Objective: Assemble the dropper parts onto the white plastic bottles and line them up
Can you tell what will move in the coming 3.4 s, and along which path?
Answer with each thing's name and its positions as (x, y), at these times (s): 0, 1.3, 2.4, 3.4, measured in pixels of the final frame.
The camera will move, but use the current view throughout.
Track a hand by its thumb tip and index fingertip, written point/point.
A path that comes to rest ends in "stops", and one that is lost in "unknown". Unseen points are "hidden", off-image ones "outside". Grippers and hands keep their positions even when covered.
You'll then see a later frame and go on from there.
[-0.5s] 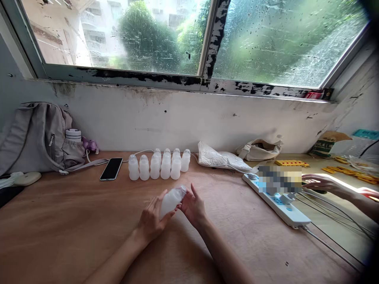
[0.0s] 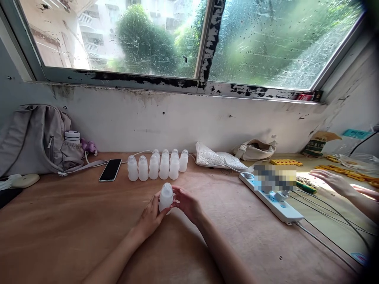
white plastic dropper bottle: (166, 198) (144, 157) stops
left hand: (168, 207)/(165, 192) (145, 147)/(144, 145) (118, 176)/(116, 168) (135, 169)/(125, 161)
right hand: (180, 191)/(172, 187) (179, 190)/(176, 189) (178, 191)/(177, 191) (175, 194)/(174, 195)

